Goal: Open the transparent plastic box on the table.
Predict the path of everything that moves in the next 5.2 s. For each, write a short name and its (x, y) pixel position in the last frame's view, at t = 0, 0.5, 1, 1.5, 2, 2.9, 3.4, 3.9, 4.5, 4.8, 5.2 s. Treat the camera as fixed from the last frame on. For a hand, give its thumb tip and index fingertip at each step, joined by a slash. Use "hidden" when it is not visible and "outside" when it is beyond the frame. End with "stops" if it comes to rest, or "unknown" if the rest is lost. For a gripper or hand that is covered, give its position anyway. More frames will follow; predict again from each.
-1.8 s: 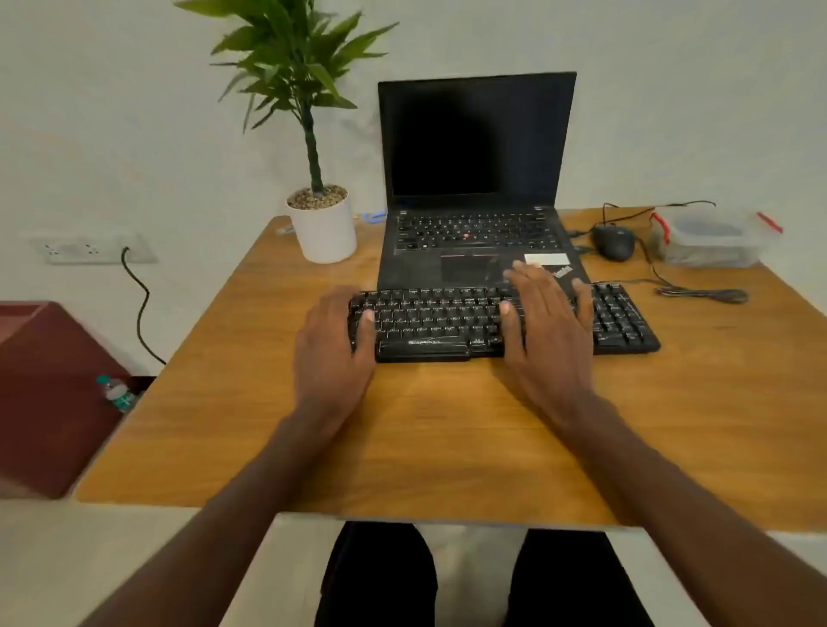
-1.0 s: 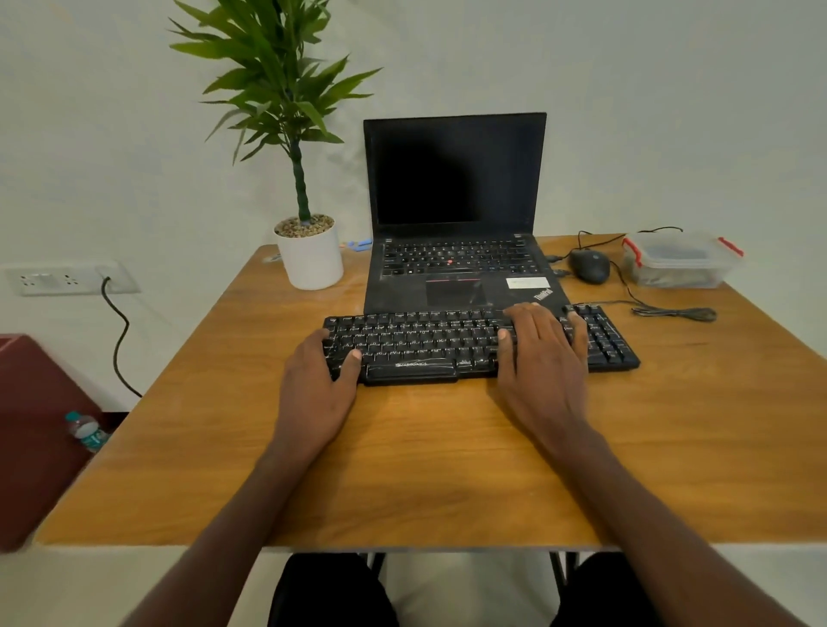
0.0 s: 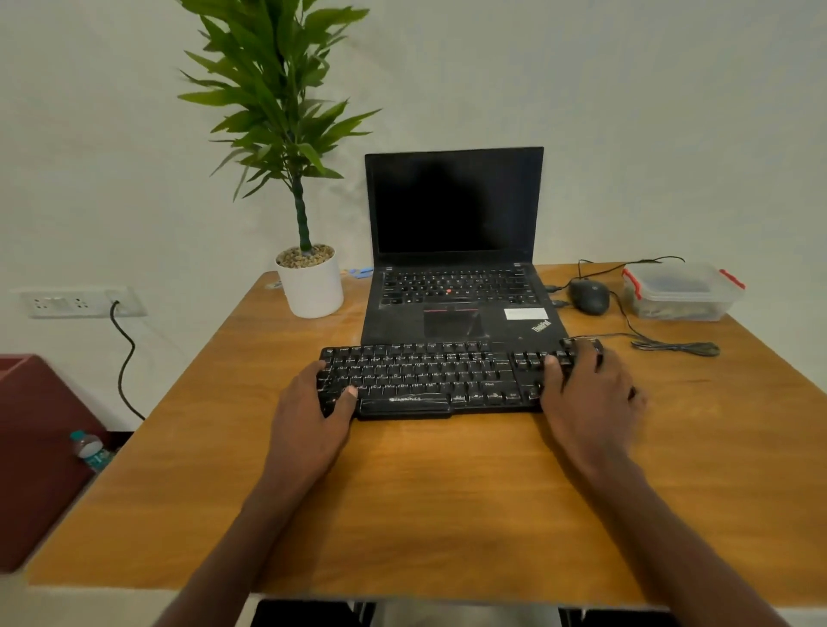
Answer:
black external keyboard: (469, 376) (457, 397) (474, 434) (481, 434) (482, 467) stops
clear plastic box with red latches: (681, 297) (681, 297) (681, 297) (681, 297) (681, 297) (681, 297) (693, 293) (718, 304) (767, 393) stops
clear plastic lid: (684, 281) (684, 281) (684, 281) (684, 281) (684, 281) (684, 281) (691, 278) (711, 288) (744, 371) (739, 369) (736, 369)
left hand: (348, 386)/(321, 362) (331, 390)/(306, 374) (305, 403)/(295, 391) (318, 404)/(304, 381) (295, 415)/(296, 402) (591, 360)/(594, 344) (669, 299)/(661, 261) (688, 309)/(676, 281) (689, 363)/(682, 353) (661, 363)/(667, 350) (665, 350)/(655, 337)
right hand: (558, 363)/(588, 352) (584, 379)/(613, 380) (582, 402)/(596, 388) (516, 429)/(521, 389) (520, 439)/(527, 429) (715, 344)/(715, 323) (742, 281)/(729, 272) (768, 312)/(760, 303) outside outside/(826, 359) outside/(821, 372)

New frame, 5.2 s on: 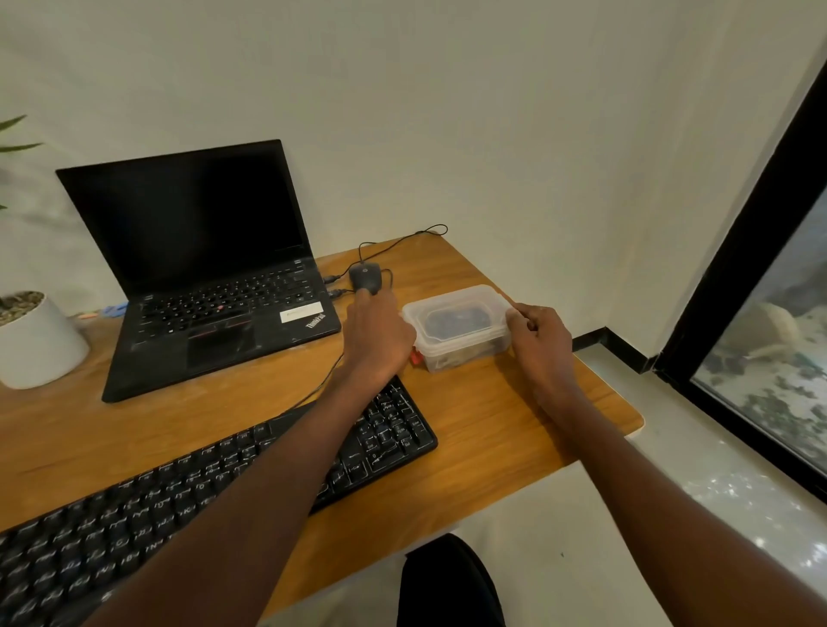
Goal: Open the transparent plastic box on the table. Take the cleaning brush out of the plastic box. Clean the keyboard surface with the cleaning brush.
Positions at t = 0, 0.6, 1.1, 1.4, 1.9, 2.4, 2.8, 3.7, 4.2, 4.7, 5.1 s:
clear plastic lid: (459, 318) (479, 296) (523, 387) (512, 398) (504, 395) stops
black cleaning brush: (459, 322) (459, 322) (459, 322) (459, 322) (457, 327) (451, 321) (453, 285) (216, 405) (151, 428) (93, 463) outside
left hand: (404, 317)/(398, 307) (478, 353)/(449, 261) (470, 423)/(500, 388) (494, 465)/(496, 410) (436, 359)/(429, 331) (417, 358)/(427, 330) (401, 376)/(400, 324) outside outside outside outside
right hand: (517, 309)/(514, 303) (533, 307)/(530, 295) (584, 388)/(555, 375) (567, 388)/(542, 370) (469, 320)/(465, 312) (456, 324)/(455, 315) (444, 301)/(457, 268) (208, 388)/(201, 386) (141, 406)/(149, 409) (74, 482)/(100, 433) outside

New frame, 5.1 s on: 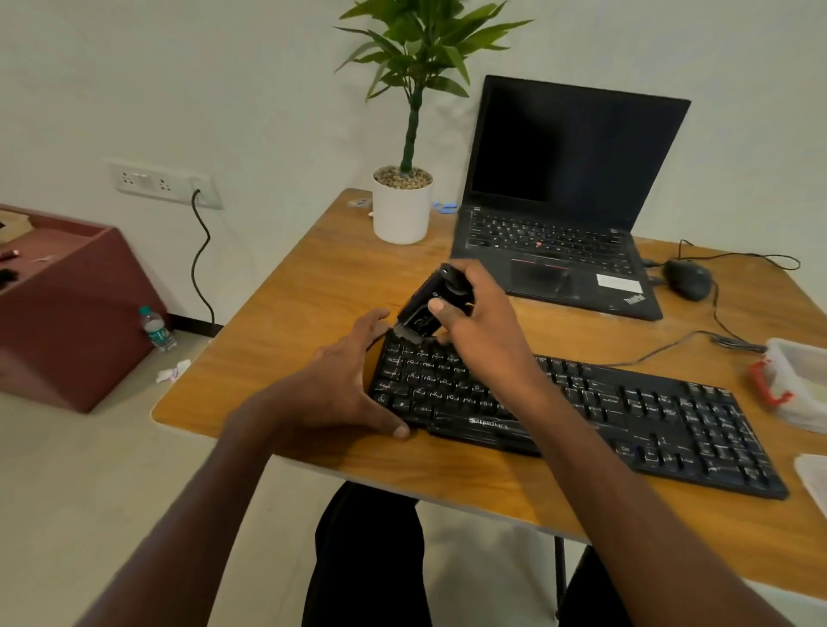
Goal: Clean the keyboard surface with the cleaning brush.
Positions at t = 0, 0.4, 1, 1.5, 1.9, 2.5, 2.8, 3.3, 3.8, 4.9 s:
black cleaning brush: (433, 304) (411, 295) (407, 300) (416, 294) (432, 296) (465, 293) (462, 292) (466, 294) (420, 297) (508, 309)
left hand: (411, 434)/(392, 304) (401, 421)/(380, 298) (402, 427)/(380, 306) (403, 424)/(382, 306) (409, 333)/(396, 309) (425, 431)/(395, 304) (425, 430)/(394, 305) (422, 429)/(396, 306) (424, 428)/(392, 303) (419, 325)/(396, 312)
right hand: (434, 299)/(430, 263) (414, 301)/(383, 265) (423, 292)/(389, 254) (423, 299)/(387, 270) (419, 294)/(406, 264) (448, 291)/(449, 258) (443, 296)/(440, 262) (444, 288)/(444, 256) (407, 293)/(406, 262) (486, 301)/(486, 275)

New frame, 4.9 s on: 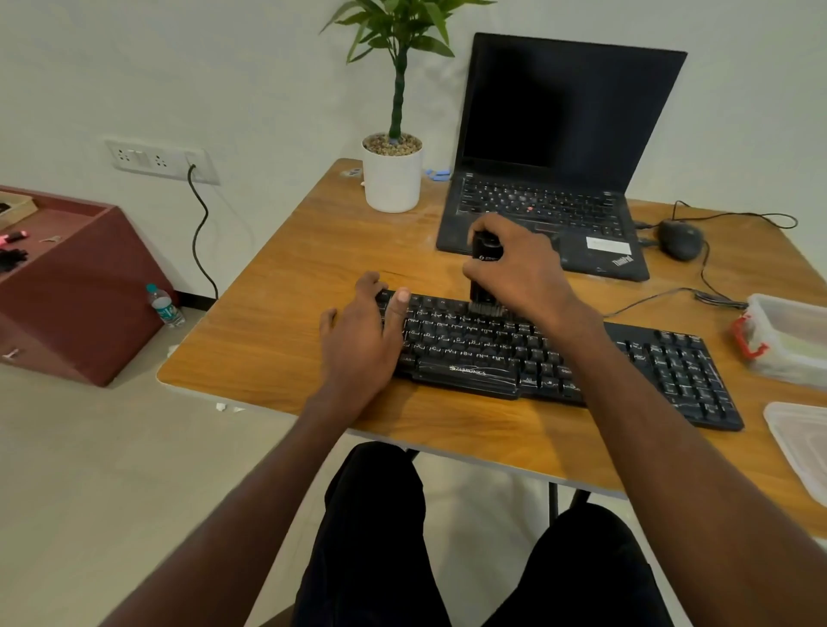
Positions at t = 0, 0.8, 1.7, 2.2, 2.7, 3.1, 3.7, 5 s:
black cleaning brush: (486, 269) (490, 260) (548, 282) (588, 292) (609, 306) (593, 295) (545, 289) (576, 286)
left hand: (402, 287)/(383, 277) (399, 286)/(383, 274) (401, 288)/(369, 266) (447, 317)/(413, 276) (443, 317)/(414, 281) (441, 317)/(417, 286) (440, 316)/(416, 285) (498, 318)/(465, 282)
right hand: (468, 263)/(467, 238) (473, 274)/(471, 242) (531, 275)/(531, 247) (581, 283)/(569, 251) (610, 304)/(601, 262) (578, 292)/(583, 259) (547, 279)/(562, 253) (574, 274)/(581, 253)

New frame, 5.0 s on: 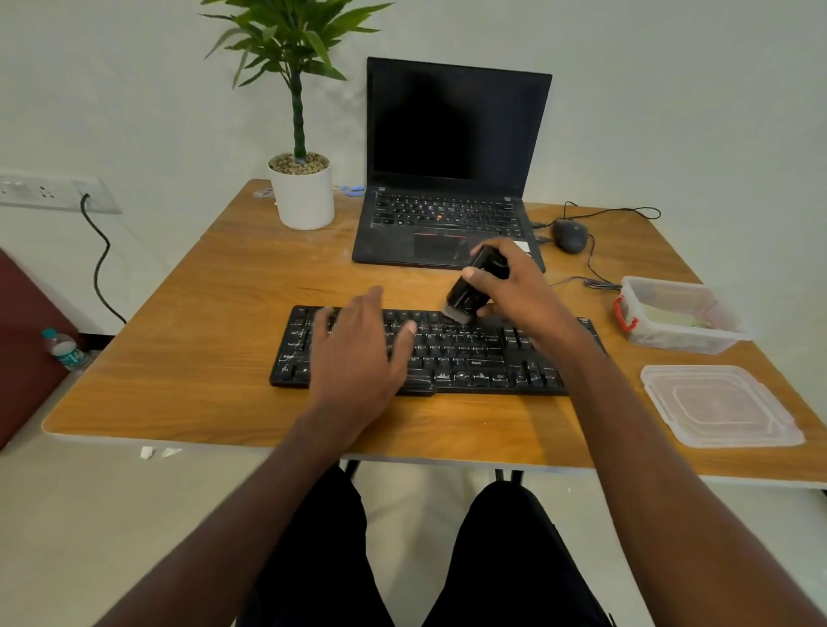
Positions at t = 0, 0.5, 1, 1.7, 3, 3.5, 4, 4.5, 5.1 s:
black cleaning brush: (474, 284) (498, 286) (564, 275) (599, 284) (606, 287) (476, 288) (313, 280) (304, 279) (308, 288)
left hand: (406, 321)/(375, 291) (418, 332)/(383, 303) (415, 333)/(380, 308) (415, 334)/(381, 309) (417, 335)/(382, 304) (336, 331)/(296, 284) (327, 397)/(283, 287) stops
right hand: (470, 273)/(475, 254) (493, 286)/(500, 259) (550, 279)/(561, 254) (576, 291)/(587, 269) (586, 295)/(598, 275) (467, 271)/(474, 246) (302, 290)/(309, 241) (294, 293)/(273, 234) (304, 300)/(259, 251)

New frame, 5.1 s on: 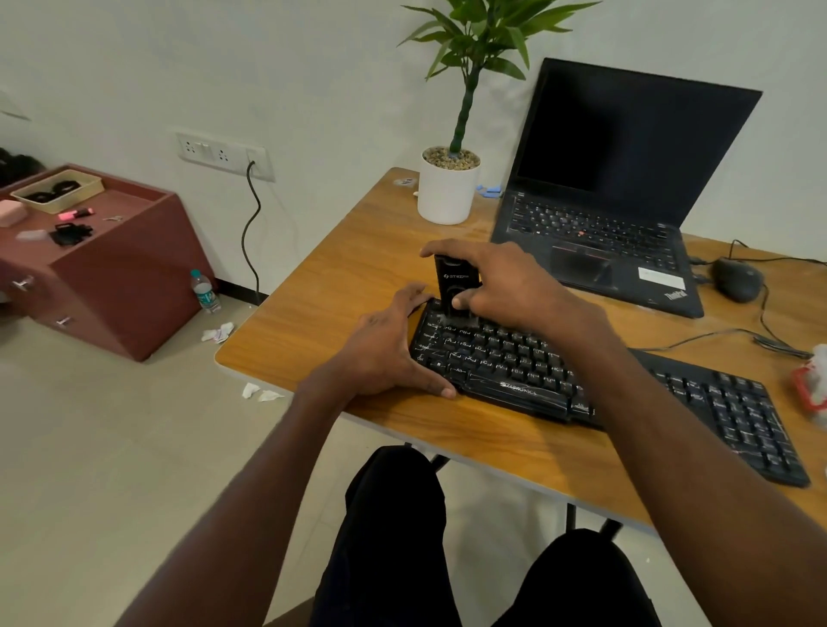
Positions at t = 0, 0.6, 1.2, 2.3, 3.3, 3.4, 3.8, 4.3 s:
black cleaning brush: (457, 284) (455, 291) (483, 289) (523, 302) (523, 299) (510, 297) (528, 297) (546, 322)
right hand: (450, 296)/(421, 240) (455, 296)/(417, 255) (479, 290)/(452, 246) (530, 309)/(492, 268) (530, 313)/(496, 258) (522, 314)/(497, 256) (534, 311)/(511, 256) (557, 333)/(518, 287)

